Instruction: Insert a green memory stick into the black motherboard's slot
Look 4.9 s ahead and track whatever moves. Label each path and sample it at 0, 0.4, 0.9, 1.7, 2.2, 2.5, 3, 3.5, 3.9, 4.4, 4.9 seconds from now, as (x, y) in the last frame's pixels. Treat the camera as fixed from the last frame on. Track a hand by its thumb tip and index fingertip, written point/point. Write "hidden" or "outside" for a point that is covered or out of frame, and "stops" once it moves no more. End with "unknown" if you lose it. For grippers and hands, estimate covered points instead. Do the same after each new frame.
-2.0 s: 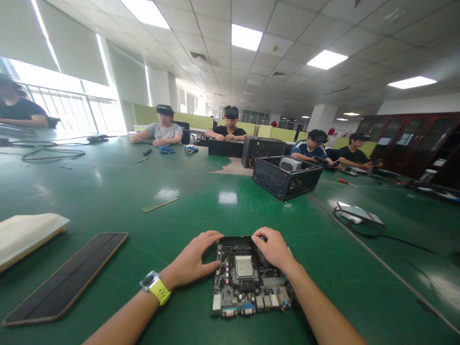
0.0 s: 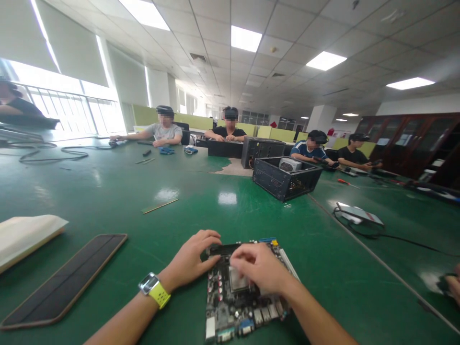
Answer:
left hand: (219, 255)/(224, 246) (219, 258)/(222, 246) (218, 258)/(221, 254) (217, 258)/(215, 257) (217, 258)/(215, 257) (215, 256)/(212, 254) (208, 254)/(213, 251) (210, 254)/(214, 251) (214, 249)/(221, 237) stops
right hand: (236, 264)/(232, 268) (253, 242)/(249, 243) (250, 242)/(244, 242) stops

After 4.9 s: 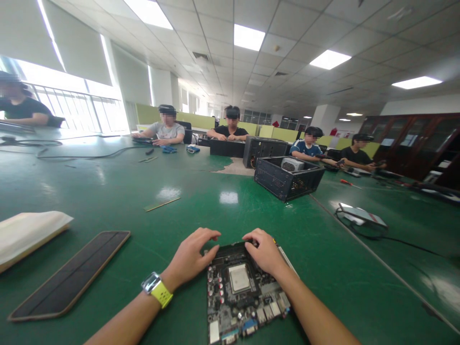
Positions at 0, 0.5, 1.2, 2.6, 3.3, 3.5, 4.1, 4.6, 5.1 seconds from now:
black motherboard: (252, 284) (252, 284) (260, 266) (257, 288) stops
green memory stick: (231, 246) (231, 246) (238, 238) (237, 249) stops
left hand: (216, 247)/(222, 238) (215, 245)/(220, 237) (214, 241)/(215, 234) (217, 253)/(221, 252) (219, 250)/(223, 249) (219, 251)/(224, 247) (218, 252)/(225, 246) (219, 249)/(225, 245) (218, 250)/(224, 249)
right hand: (249, 244)/(242, 241) (247, 242)/(244, 239) (218, 306)/(225, 300) (257, 248)/(252, 249) (256, 248)/(252, 248) stops

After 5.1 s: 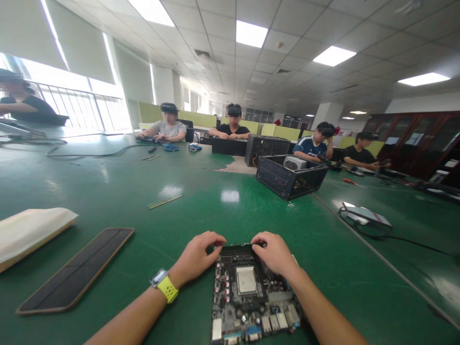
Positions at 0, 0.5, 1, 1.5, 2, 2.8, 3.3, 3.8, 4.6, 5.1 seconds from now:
black motherboard: (260, 287) (260, 287) (260, 287) (262, 282) (290, 255) (291, 248) (255, 278) (251, 286) stops
green memory stick: (239, 247) (239, 247) (235, 246) (243, 245) (273, 226) (273, 225) (232, 243) (233, 246) stops
left hand: (220, 248)/(227, 246) (222, 250)/(227, 247) (223, 250)/(228, 244) (221, 244)/(225, 241) (217, 241)/(221, 239) (219, 243)/(223, 240) (219, 259)/(226, 236) (217, 251)/(221, 247) (211, 253)/(217, 250) (212, 246)/(216, 248)
right hand: (255, 247)/(251, 246) (254, 246)/(251, 247) (234, 266)/(237, 258) outside/(214, 338) (254, 262)/(251, 261) (258, 253)/(261, 262) (253, 241)/(250, 230) (255, 246)/(250, 246) stops

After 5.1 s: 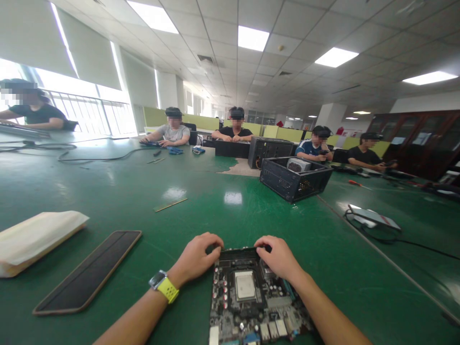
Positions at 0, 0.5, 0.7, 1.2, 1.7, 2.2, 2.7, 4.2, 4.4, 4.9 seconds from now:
black motherboard: (259, 292) (259, 292) (259, 292) (259, 292) (259, 292) (259, 292) (259, 292) (271, 282) stops
green memory stick: (239, 250) (239, 250) (239, 250) (240, 250) (239, 251) (239, 250) (237, 250) (249, 245) stops
left hand: (218, 249)/(223, 251) (219, 252)/(223, 253) (218, 252)/(222, 254) (218, 254)/(222, 255) (218, 255)/(224, 254) (219, 255)/(222, 255) (222, 249)/(225, 249) (227, 252)/(230, 246) (233, 262)/(238, 252) (234, 268)/(241, 249)
right hand: (260, 249)/(255, 249) (259, 249)/(254, 250) (259, 249)/(254, 250) (259, 249)/(255, 250) (258, 250)/(254, 249) (258, 250)/(254, 250) (234, 281)/(237, 280) (261, 251)/(254, 247) (264, 244)/(261, 236) (264, 245)/(259, 244)

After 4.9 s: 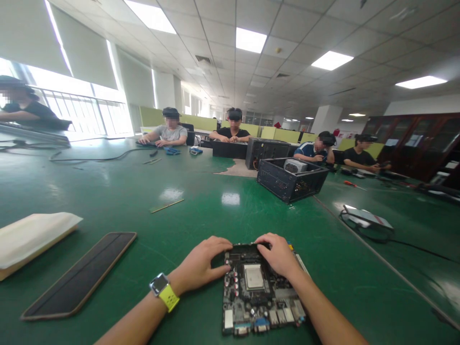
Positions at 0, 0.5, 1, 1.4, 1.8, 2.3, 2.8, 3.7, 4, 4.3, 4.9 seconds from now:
black motherboard: (267, 282) (267, 282) (267, 282) (267, 282) (267, 282) (270, 280) (288, 251) (267, 278) stops
green memory stick: (246, 246) (246, 247) (246, 246) (246, 246) (246, 246) (248, 247) (270, 228) (243, 245) stops
left hand: (230, 269)/(237, 251) (230, 269)/(237, 250) (229, 269)/(237, 249) (230, 269)/(236, 249) (229, 268)/(236, 248) (226, 256)/(231, 242) (223, 252)/(228, 239) (228, 265)/(234, 252) (229, 268)/(236, 247) (231, 269)/(235, 244) (232, 270)/(236, 248)
right hand: (261, 246)/(255, 245) (261, 245)/(255, 244) (261, 245)/(255, 244) (261, 245)/(255, 244) (259, 244)/(256, 241) (214, 332)/(228, 317) (256, 269)/(256, 268) (253, 251)/(249, 252) (264, 243)/(262, 238) (266, 240)/(261, 241) (265, 239)/(260, 240)

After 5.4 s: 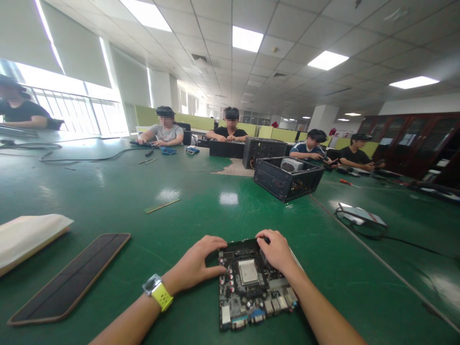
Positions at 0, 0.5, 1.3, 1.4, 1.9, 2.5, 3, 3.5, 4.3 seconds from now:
black motherboard: (262, 276) (262, 276) (262, 276) (262, 276) (262, 276) (264, 272) (289, 227) (253, 285) (253, 284)
green memory stick: (241, 241) (241, 242) (241, 243) (241, 242) (240, 243) (242, 242) (272, 214) (236, 246) (237, 246)
left hand: (227, 271)/(231, 247) (226, 271)/(230, 249) (226, 271)/(229, 253) (226, 271)/(229, 253) (226, 271)/(230, 253) (220, 253)/(224, 247) (219, 250)/(222, 248) (220, 256)/(223, 253) (220, 257)/(224, 251)
right hand: (261, 239)/(256, 240) (259, 240)/(255, 238) (257, 240)/(255, 239) (257, 240)/(255, 238) (254, 240)/(254, 239) (220, 316)/(222, 309) (271, 242)/(271, 245) (248, 248)/(244, 250) (256, 244)/(250, 244)

